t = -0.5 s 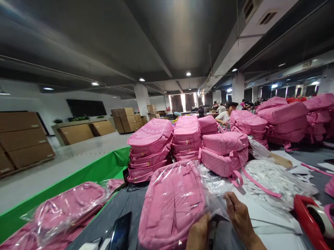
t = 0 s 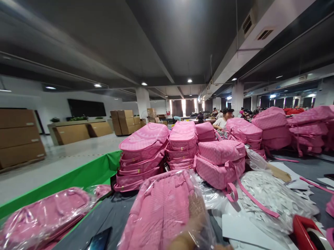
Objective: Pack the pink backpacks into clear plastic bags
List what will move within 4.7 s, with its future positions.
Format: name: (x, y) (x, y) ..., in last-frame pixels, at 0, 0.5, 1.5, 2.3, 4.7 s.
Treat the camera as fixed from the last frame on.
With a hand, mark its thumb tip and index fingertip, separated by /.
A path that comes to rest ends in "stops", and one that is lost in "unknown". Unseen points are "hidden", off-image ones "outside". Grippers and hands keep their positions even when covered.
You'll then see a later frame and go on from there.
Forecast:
pink backpack: (157, 223) (161, 220) (161, 220) (165, 211) (161, 216)
clear plastic bag: (163, 231) (164, 237) (156, 233) (167, 230) (168, 233)

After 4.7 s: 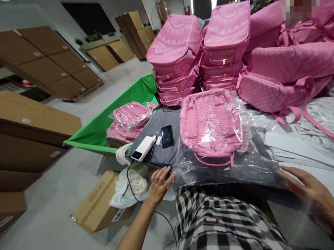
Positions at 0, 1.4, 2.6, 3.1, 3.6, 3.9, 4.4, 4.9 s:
clear plastic bag: (215, 135) (218, 135) hidden hidden (208, 133) (215, 131) stops
left hand: (170, 177)/(173, 172) (208, 157)/(206, 160) unknown

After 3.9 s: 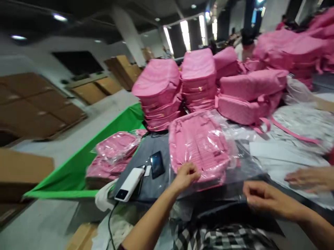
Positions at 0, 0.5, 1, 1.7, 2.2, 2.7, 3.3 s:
clear plastic bag: (202, 149) (202, 147) (203, 148) (203, 149) (189, 150) (190, 151) (208, 143)
left hand: (201, 173)/(195, 179) (199, 174)/(196, 178) (200, 175)/(197, 177) (184, 177)/(182, 180) (186, 176)/(181, 180) (185, 176)/(181, 180) (183, 177)/(181, 180)
right hand: (244, 196)/(253, 200) (212, 169)/(213, 165) (223, 183)/(211, 175) (305, 161)/(304, 161) outside outside (184, 178)/(192, 171)

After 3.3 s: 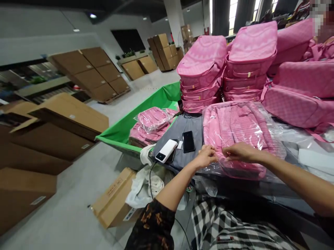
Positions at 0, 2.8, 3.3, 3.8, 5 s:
clear plastic bag: (239, 138) (160, 111) stops
pink backpack: (305, 78) outside outside (246, 152) (243, 145)
left hand: (218, 160)/(216, 162) (258, 136)/(253, 137) (261, 149)/(228, 125) (219, 161)/(207, 151) (195, 114)/(196, 121)
right hand: (223, 160)/(231, 157) outside unknown

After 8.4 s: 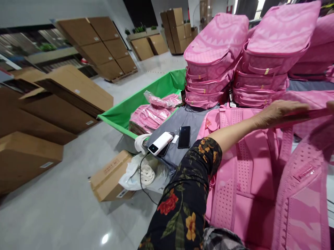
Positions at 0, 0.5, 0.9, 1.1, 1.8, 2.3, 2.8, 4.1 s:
pink backpack: hidden (252, 175) (243, 162) (241, 156) (241, 171) (247, 164) (248, 161) (241, 153)

